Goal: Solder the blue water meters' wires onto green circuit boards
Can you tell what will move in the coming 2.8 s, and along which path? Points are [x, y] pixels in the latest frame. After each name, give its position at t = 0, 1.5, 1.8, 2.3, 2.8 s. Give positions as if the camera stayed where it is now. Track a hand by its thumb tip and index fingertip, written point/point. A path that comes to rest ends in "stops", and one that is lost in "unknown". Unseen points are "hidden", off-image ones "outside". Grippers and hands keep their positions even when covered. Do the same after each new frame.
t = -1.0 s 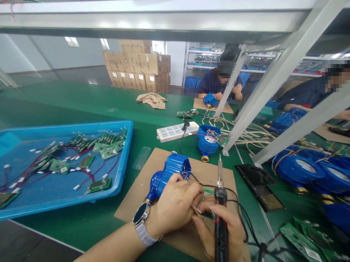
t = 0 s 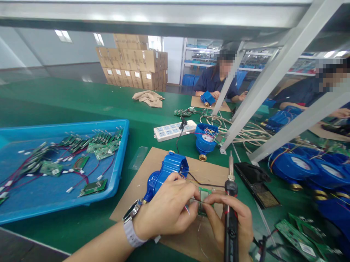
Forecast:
black and red soldering iron: [231, 209] [221, 203] [222, 205] [220, 214] [219, 208]
left hand: [193, 201]/[198, 202] [186, 203]/[190, 205] [190, 199]/[190, 203] [191, 198]/[192, 201] [192, 201]/[191, 203]
right hand: [207, 205]/[216, 200] [204, 201]/[208, 195] [208, 200]/[212, 195] [201, 214]/[215, 191] [203, 212]/[209, 187]

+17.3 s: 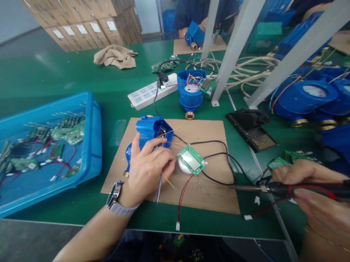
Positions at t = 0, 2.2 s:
blue water meter with wires: [149, 138] [150, 146]
thin solder wire: [211, 191] [216, 202]
left hand: [172, 157]/[174, 162] [203, 205]/[209, 201]

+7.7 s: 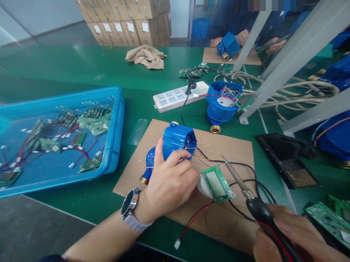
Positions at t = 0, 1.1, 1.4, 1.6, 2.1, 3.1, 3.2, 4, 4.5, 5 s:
black and red soldering iron: [264, 217] outside hidden outside [291, 232] [266, 218] [269, 221] [275, 227] [271, 225] [260, 217]
blue water meter with wires: [172, 148] [174, 155] [172, 160] [174, 158] [168, 151] stops
left hand: [197, 173]/[195, 178] [160, 173]/[155, 179] [177, 164]/[175, 164] [197, 164]/[195, 163] [212, 193]/[212, 190] [207, 190]/[205, 192] [207, 190]/[205, 192] [207, 191]/[205, 193] [208, 192]/[205, 192] [208, 195]/[205, 195]
right hand: [257, 225]/[264, 223] [294, 225]/[305, 204] [317, 223]/outside [292, 207]/[340, 206] [233, 198]/[267, 205] [225, 196]/[240, 198] [226, 196]/[242, 199] [229, 198]/[248, 203] [228, 198]/[247, 205] [224, 196]/[228, 196]

